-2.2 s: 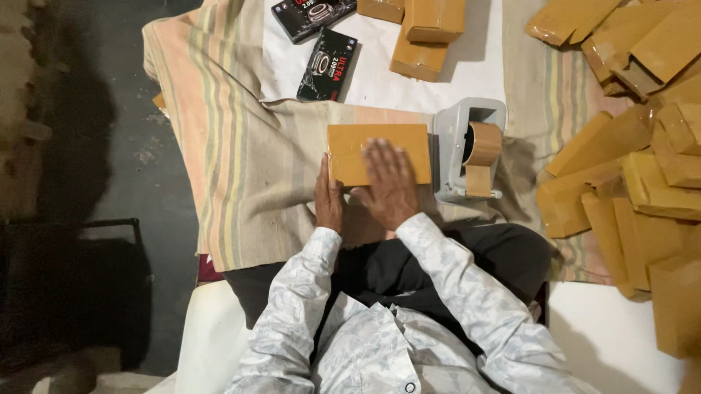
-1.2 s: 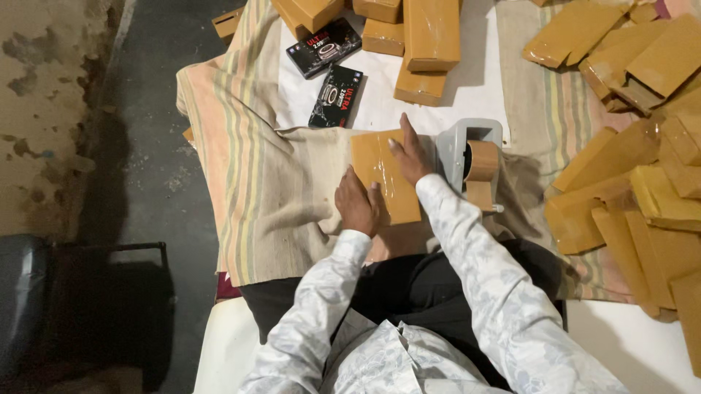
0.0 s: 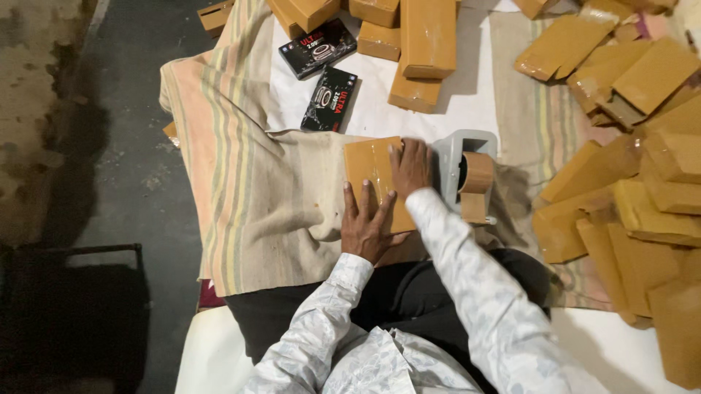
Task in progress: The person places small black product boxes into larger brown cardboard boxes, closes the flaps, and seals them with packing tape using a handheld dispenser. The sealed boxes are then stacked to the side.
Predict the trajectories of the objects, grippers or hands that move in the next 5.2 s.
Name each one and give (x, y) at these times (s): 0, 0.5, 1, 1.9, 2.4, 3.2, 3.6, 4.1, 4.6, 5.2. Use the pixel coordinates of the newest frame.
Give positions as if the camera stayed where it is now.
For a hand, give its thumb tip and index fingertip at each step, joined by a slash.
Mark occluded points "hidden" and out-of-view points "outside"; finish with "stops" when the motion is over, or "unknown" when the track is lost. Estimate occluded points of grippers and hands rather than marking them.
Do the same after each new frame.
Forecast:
sealed brown cardboard box: (380, 186) (380, 181) (427, 69) (429, 20) outside (446, 28) stops
black smartwatch product box: (330, 101) (330, 101) (330, 101) (330, 101) (330, 101) (330, 101) (330, 101) (330, 101) (345, 112) (344, 116)
left hand: (407, 236)/(393, 192) (399, 231)/(373, 191) (384, 198)/(365, 172) (382, 197)/(363, 171) (381, 195)/(362, 168) (383, 199)/(365, 172) (381, 197)/(365, 177) (360, 144)/(346, 127) (347, 137)/(326, 118) (346, 140)/(325, 125)
right hand: (391, 148)/(402, 141) (399, 213)/(398, 209) (445, 103)/(436, 107) (438, 55)/(443, 58) (442, 38)/(448, 26) (422, 263)/(416, 256) (412, 265)/(417, 240) (409, 266)/(415, 229) (413, 270)/(420, 233) (410, 271)/(423, 230)

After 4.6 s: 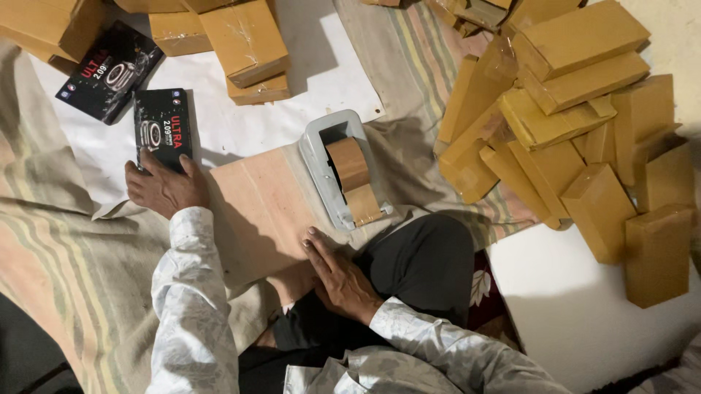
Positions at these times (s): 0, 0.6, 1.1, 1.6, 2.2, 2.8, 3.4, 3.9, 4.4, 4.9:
black smartwatch product box: (163, 131) (165, 136) (167, 137) (160, 129) (302, 244) (309, 272) (418, 114) outside outside outside
left hand: (185, 159)/(142, 151) (184, 163)/(147, 159) (199, 161)/(143, 152) (189, 162)/(138, 158) (256, 296)/(302, 263) (278, 260)/(291, 247) (275, 195)/(257, 183) (294, 180)/(254, 158) (288, 179)/(247, 155) (290, 188)/(252, 167)
right hand: (320, 278)/(307, 241) (316, 282)/(306, 241) (313, 286)/(303, 243) (315, 282)/(303, 239) (315, 317)/(309, 260) (355, 317)/(338, 273) (453, 157)/(447, 148) outside outside outside

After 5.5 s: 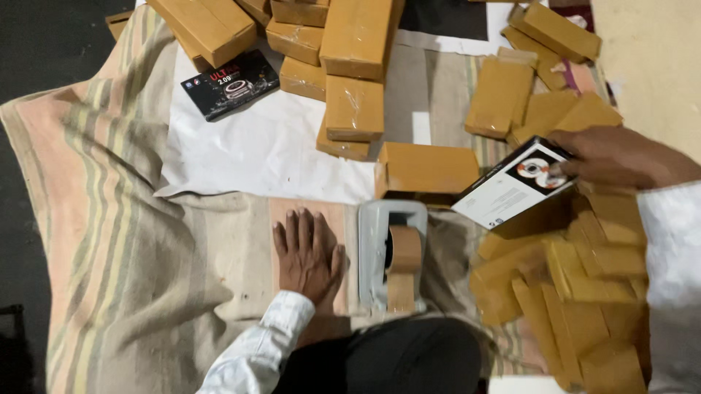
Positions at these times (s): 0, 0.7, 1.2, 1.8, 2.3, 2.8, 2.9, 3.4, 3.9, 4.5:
black smartwatch product box: (515, 184) (506, 313) (491, 307) (496, 317) outside (334, 290) (303, 312) (306, 262) (308, 256) (302, 262)
brown cardboard box with flaps: (427, 174) (437, 185) (459, 135) (307, 265) (278, 284) (294, 259) (297, 260) (301, 271) stops
left hand: (338, 248)/(314, 214) (398, 201)/(423, 159) (389, 133)/(405, 110) (272, 241)/(241, 191) outside (268, 263)/(248, 229) (281, 279)/(233, 228) (283, 301)/(222, 225) (282, 292)/(221, 224) (272, 276)/(227, 225)
right hand: (550, 171)/(554, 150) (520, 368)/(519, 348) (508, 354)/(509, 340) (535, 376)/(533, 346) outside (372, 310)/(398, 304) (345, 325)/(365, 314) (345, 244)/(352, 236) (346, 239)/(363, 234) (344, 236)/(364, 255)

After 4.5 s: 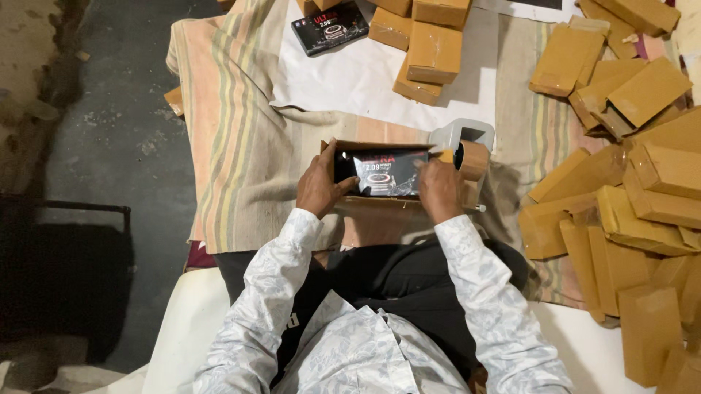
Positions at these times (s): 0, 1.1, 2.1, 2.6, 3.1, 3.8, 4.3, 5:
black smartwatch product box: (381, 173) (379, 173) (400, 179) (400, 179) hidden hidden hidden hidden
brown cardboard box with flaps: (383, 175) (389, 172) (398, 171) (402, 176) (403, 188) (399, 171) (391, 173) (389, 174)
strip of brown packing tape: hidden hidden hidden hidden hidden hidden (464, 191) (467, 205)
left hand: (357, 181)/(329, 136) (349, 165)/(341, 145) (383, 207)/(380, 166) (385, 213)/(382, 180) (395, 199)/(393, 163) (402, 209)/(418, 160) (411, 216)/(453, 182) (410, 211)/(450, 182)
right hand: (414, 161)/(428, 180) (400, 190)/(408, 163) (424, 193)/(445, 173) (401, 223)/(409, 210) (422, 201)/(428, 200) (495, 209)/(498, 208) (471, 188)/(467, 192) (472, 212)/(465, 217)

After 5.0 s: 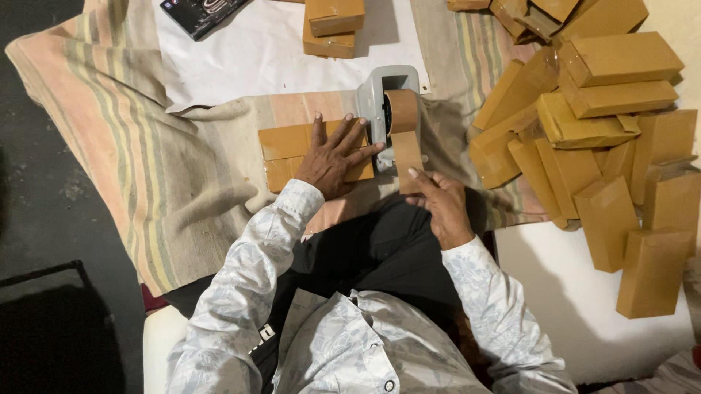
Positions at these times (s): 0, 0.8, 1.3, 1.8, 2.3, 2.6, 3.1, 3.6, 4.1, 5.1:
brown cardboard box with flaps: (315, 154) (315, 153) (315, 154) (325, 152) (318, 156) (318, 155) (322, 151) (326, 149) (324, 146) (305, 144)
strip of brown packing tape: (409, 164) (407, 179) (382, 195) (355, 173) (330, 152) (329, 150) (338, 146) (338, 147) hidden hidden
left hand: (354, 185)/(385, 143) (353, 187)/(384, 141) (354, 187)/(384, 143) (337, 192)/(280, 128) (340, 192)/(272, 131) (339, 192)/(296, 130) (341, 193)/(288, 129) (336, 190)/(314, 136) (332, 189)/(293, 133) (325, 187)/(272, 135)
right hand: (415, 171)/(411, 177) (410, 188)/(411, 183) (379, 201)/(381, 206) (363, 180)/(372, 184) (324, 153)/(345, 144) (325, 150)/(335, 147) (331, 153)/(349, 141) (328, 151)/(350, 143) (309, 130)/(330, 104) (302, 118)/(309, 87)

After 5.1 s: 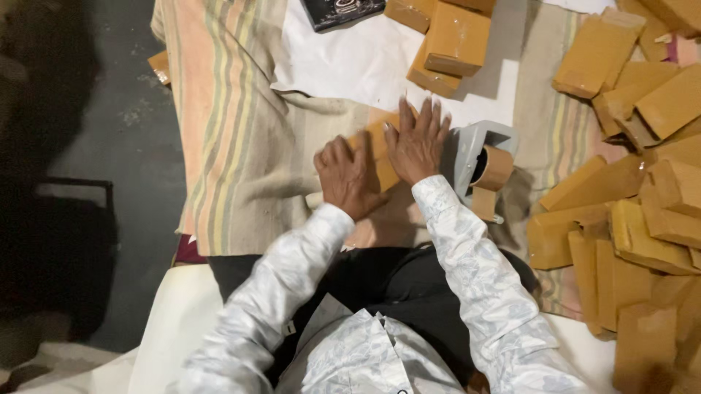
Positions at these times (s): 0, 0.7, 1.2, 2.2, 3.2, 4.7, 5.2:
brown cardboard box with flaps: (382, 153) (401, 176) (404, 186) (388, 172) (380, 181) (375, 169) (380, 151)
left hand: (386, 199)/(361, 134) (417, 154)/(400, 122) (435, 169)/(419, 120) (422, 147)/(417, 106) (383, 124)/(374, 124) (374, 159)/(341, 130) (382, 166)/(371, 121)
right hand: (387, 128)/(405, 103) (362, 194)/(384, 156) (393, 250)/(396, 231) (381, 216)/(408, 187) (389, 147)/(395, 113) (397, 187)/(420, 167) (414, 130)/(428, 109)

